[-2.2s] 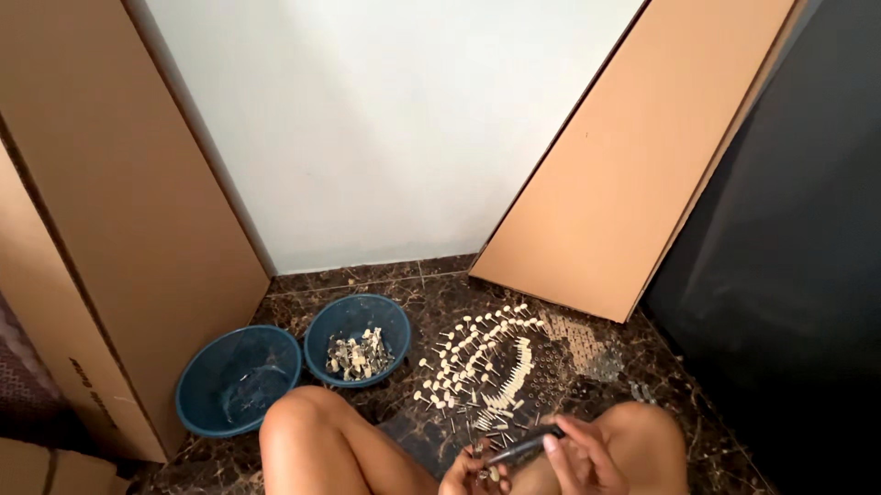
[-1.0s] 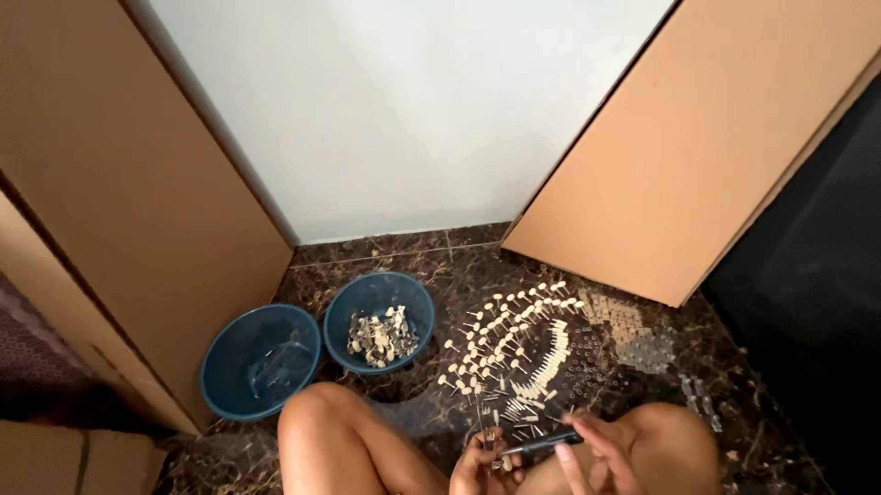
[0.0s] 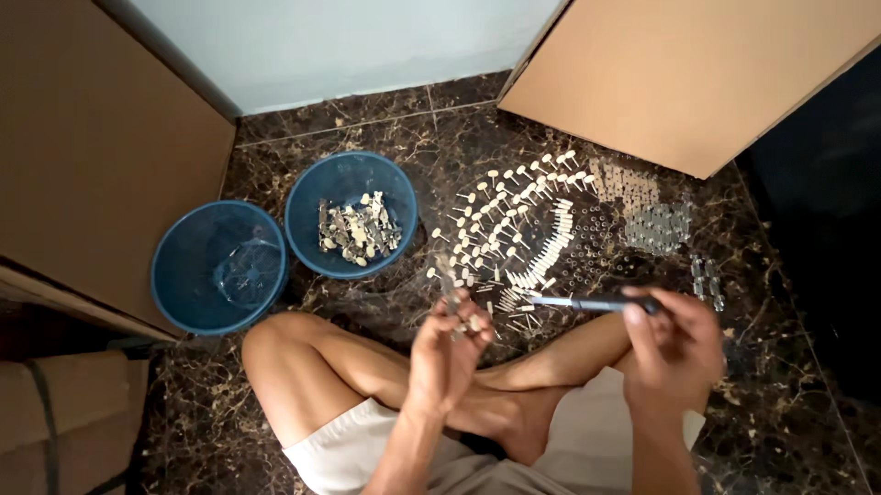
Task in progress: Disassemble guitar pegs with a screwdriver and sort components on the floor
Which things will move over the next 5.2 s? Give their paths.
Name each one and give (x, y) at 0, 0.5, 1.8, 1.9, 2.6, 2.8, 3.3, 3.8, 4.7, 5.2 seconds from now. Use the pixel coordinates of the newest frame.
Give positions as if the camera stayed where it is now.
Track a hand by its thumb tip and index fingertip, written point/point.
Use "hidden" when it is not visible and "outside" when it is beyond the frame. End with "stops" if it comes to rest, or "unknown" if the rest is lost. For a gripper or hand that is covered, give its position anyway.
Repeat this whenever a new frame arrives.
black and silver screwdriver: (595, 302) hidden hidden hidden hidden hidden (480, 335) stops
metal tuner mounting plate: (450, 294) (430, 291) (461, 304) (462, 305) (461, 312) (471, 309) (436, 310) (436, 311) (445, 310) (506, 314)
tuning key with cream knob: (474, 325) (456, 321) hidden hidden hidden hidden (448, 332) (450, 334) (457, 336) (504, 351)
small metal gear: (460, 329) (441, 327) (471, 328) (472, 329) (475, 328) (482, 331) (553, 294) (590, 206) hidden hidden
left hand: (459, 323)/(466, 297) (440, 321)/(441, 296) (464, 327)/(470, 310) (465, 329)/(472, 314) (471, 328)/(480, 316) (471, 326)/(483, 304) (434, 315)/(453, 303) (431, 315)/(454, 305) (436, 315)/(462, 305) (493, 314)/(524, 314)
right hand: (633, 308)/(646, 290) (482, 345)/(488, 337) (479, 334)/(476, 325) (478, 335)/(477, 331) (476, 338)/(479, 338) (480, 335)/(483, 338) (549, 295)/(551, 294) (588, 204)/(592, 205) (589, 210)/(588, 207) (491, 306)/(474, 315)

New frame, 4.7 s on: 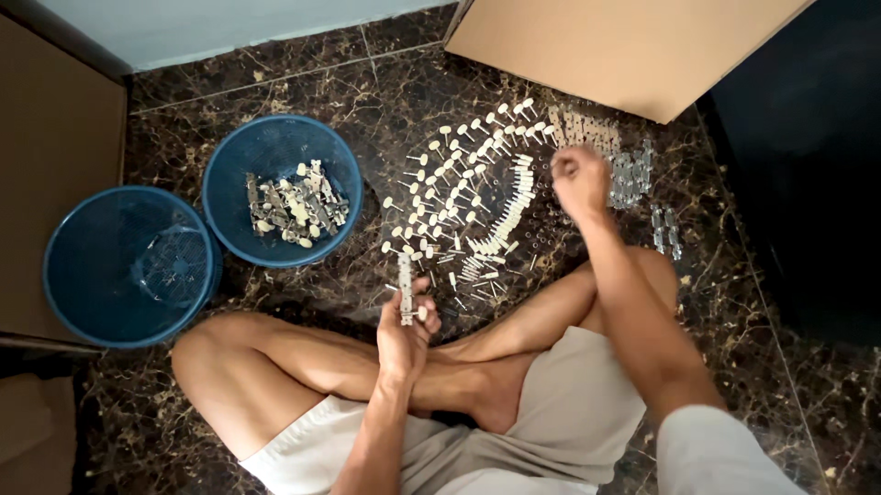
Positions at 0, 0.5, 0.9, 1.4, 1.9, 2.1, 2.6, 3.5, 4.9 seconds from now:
metal tuner mounting plate: (406, 287) (471, 289) (418, 291) (403, 291) (401, 289) (401, 289) (399, 288) (443, 266) (420, 262)
tuning key with cream knob: (421, 313) (471, 328) (427, 323) (416, 320) (415, 317) (414, 316) (420, 311) (448, 298) (399, 181)
left hand: (397, 294)/(424, 279) (457, 292)/(489, 287) (407, 298)/(431, 282) (393, 299)/(414, 278) (392, 297)/(412, 278) (391, 296)/(412, 275) (390, 294)/(409, 275) (430, 298)/(437, 297) (392, 291)/(408, 291)
right hand: (551, 166)/(550, 163) (455, 280)/(438, 289) (491, 251)/(483, 245) (455, 225)/(450, 219) (459, 231)/(454, 222) (456, 231)/(454, 222) (428, 309)/(425, 287) (444, 301)/(445, 290) (396, 192)/(398, 193)

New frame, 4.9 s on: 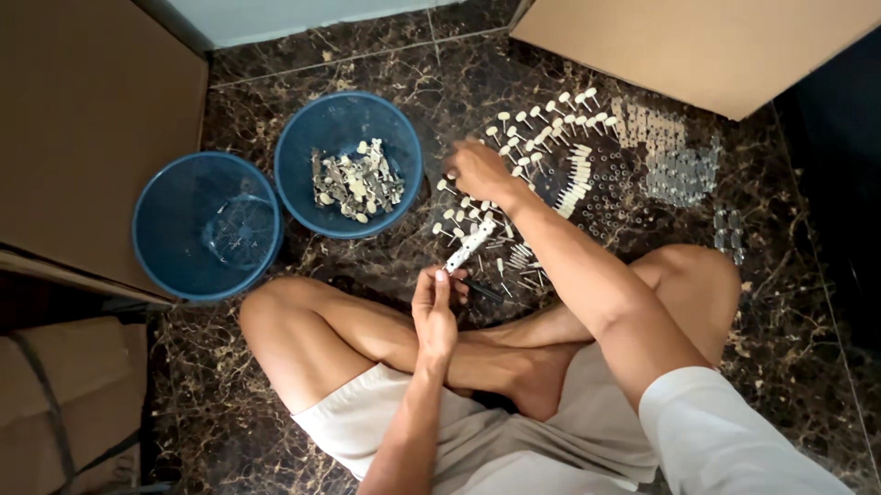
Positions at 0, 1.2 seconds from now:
metal tuner mounting plate: (469, 245) (774, 227)
tuning key with cream knob: (452, 165) (493, 145)
left hand: (439, 271)/(455, 272) (480, 282)/(490, 286)
right hand: (448, 175)/(450, 176) (775, 236)/(774, 229)

